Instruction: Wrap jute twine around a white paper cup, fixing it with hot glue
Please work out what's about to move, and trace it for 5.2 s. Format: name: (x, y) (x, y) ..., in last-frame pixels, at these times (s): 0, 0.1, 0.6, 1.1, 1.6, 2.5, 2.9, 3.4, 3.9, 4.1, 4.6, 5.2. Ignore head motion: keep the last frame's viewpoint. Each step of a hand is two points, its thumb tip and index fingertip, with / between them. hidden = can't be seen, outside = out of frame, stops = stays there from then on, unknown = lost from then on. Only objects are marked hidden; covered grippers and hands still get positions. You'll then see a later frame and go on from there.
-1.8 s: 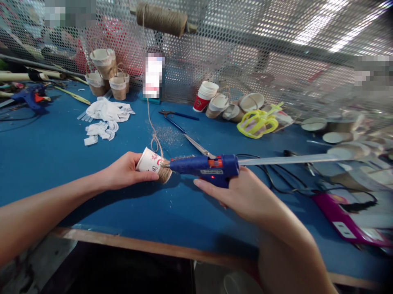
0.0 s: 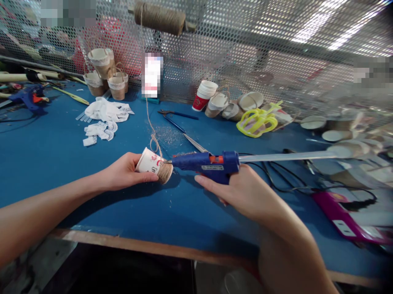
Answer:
left hand: (159, 178)/(160, 172) (159, 178)/(160, 173) (160, 179)/(160, 174) (159, 179)/(160, 174) (159, 179)/(160, 172) (158, 167)/(161, 166) (158, 166)/(163, 166) stops
right hand: (195, 176)/(219, 192) (195, 175)/(218, 192) (196, 175)/(215, 190) (196, 175)/(219, 191) (196, 174)/(221, 193) (194, 178)/(195, 176) (195, 176)/(204, 186) (194, 178)/(194, 177) (193, 180)/(197, 182) (197, 179)/(205, 187) (193, 180)/(199, 185) (194, 181)/(198, 184)

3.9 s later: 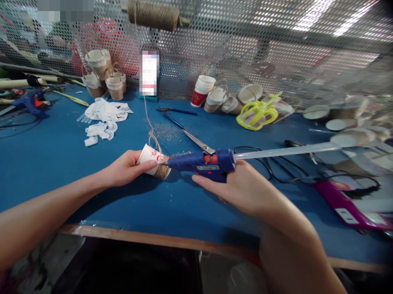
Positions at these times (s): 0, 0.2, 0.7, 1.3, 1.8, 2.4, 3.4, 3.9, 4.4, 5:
blue hot glue gun: (207, 163) (212, 162) (206, 164) (207, 166) (206, 165) (208, 161) (209, 153) (210, 128) (211, 128) (213, 137)
right hand: (193, 174)/(197, 176) (196, 173)/(204, 180) (192, 174)/(199, 179) (194, 175)/(198, 177) (193, 174)/(200, 179) (194, 171)/(198, 176) (192, 167)/(212, 181) (200, 134)/(201, 141) (210, 128)/(214, 127) (161, 146)/(162, 149)

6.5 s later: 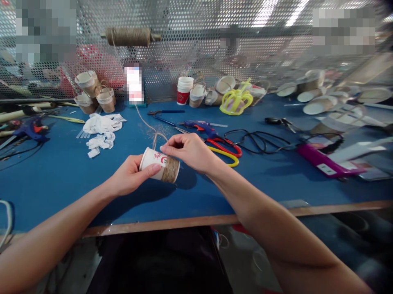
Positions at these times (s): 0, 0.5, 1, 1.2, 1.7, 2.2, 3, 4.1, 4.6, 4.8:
white paper cup partly wrapped in twine: (160, 166) (159, 166) (151, 156) (146, 153) (147, 154) (148, 152) (149, 155) (152, 159) stops
blue hot glue gun: (203, 128) (203, 128) (203, 128) (203, 128) (203, 128) (203, 128) (203, 128) (195, 138) (195, 144) (195, 146)
strand of jute twine: (157, 134) (155, 134) (150, 137) (144, 135) stops
left hand: (162, 166)/(163, 166) (162, 166)/(162, 166) (153, 147)/(156, 151) (148, 139)/(152, 147) (145, 136)/(153, 149) (147, 142)/(153, 152) (154, 161)/(157, 153) (157, 165)/(161, 161) (156, 160)/(161, 158) (156, 159)/(161, 158)
right hand: (160, 148)/(166, 154) (159, 149)/(163, 154) (165, 135)/(164, 137) (157, 148)/(159, 138) (153, 161)/(154, 142) (155, 156)/(155, 143) (201, 113)/(204, 120) (185, 150)/(191, 156) (186, 155)/(201, 161) (188, 156)/(203, 162)

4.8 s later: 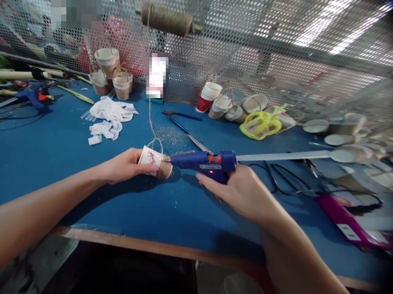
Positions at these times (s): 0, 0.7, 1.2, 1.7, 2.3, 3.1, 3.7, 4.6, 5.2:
left hand: (161, 167)/(166, 166) (162, 166)/(168, 164) (161, 165)/(169, 163) (162, 166)/(168, 164) (161, 169)/(165, 170) (160, 173)/(162, 175) (160, 174)/(163, 175) (160, 175)/(161, 177) (161, 174)/(161, 178)
right hand: (199, 174)/(214, 187) (202, 176)/(219, 194) (201, 177)/(224, 194) (202, 176)/(221, 195) (202, 173)/(217, 187) (202, 172)/(219, 186) (203, 173)/(217, 184) (203, 172)/(214, 182) (203, 173)/(222, 187)

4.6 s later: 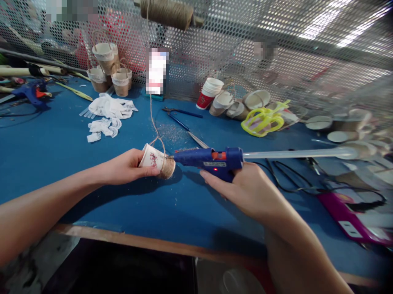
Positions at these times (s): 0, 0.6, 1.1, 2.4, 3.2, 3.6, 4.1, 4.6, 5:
white paper cup partly wrapped in twine: (157, 162) (158, 162) (157, 162) (157, 161) (157, 163) (158, 163) (163, 173) stops
blue hot glue gun: (214, 160) (214, 161) (214, 164) (218, 163) (228, 129) (224, 134) (230, 142) stops
strand of jute twine: (158, 136) (158, 136) (158, 136) (158, 136) (158, 136) (158, 136) (161, 136) (164, 140) (170, 133)
left hand: (160, 172)/(161, 174) (161, 171)/(161, 176) (161, 169)/(160, 176) (162, 168)/(165, 170) (161, 159)/(163, 164) (162, 160)/(164, 167) (166, 172)/(161, 182) (167, 171)/(163, 180) (166, 166)/(163, 176)
right hand: (203, 170)/(215, 180) (204, 170)/(223, 184) (205, 173)/(223, 189) (204, 175)/(216, 187) (219, 133)/(217, 139) (214, 134)/(216, 138) (168, 153)/(166, 156) (168, 164)/(172, 162) (171, 161)/(173, 156)

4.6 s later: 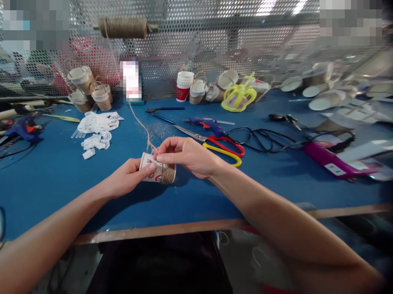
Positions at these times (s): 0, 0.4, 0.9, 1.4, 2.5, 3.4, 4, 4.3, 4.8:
strand of jute twine: (149, 139) (152, 131) (154, 132) (154, 134) (154, 136) (152, 138) (153, 135) (157, 131) (159, 128)
left hand: (159, 164)/(160, 174) (157, 160)/(159, 171) (158, 160)/(160, 171) (158, 163)/(161, 172) (160, 167)/(162, 177) (162, 171)/(161, 182) (161, 166)/(162, 175) (158, 163)/(161, 172) (156, 159)/(160, 167)
right hand: (157, 158)/(161, 155) (158, 154)/(160, 150) (159, 151)/(164, 149) (159, 152)/(163, 150) (160, 152)/(163, 153) (156, 153)/(160, 156) (158, 148)/(162, 154) (161, 143)/(165, 150) (164, 139)/(168, 146)

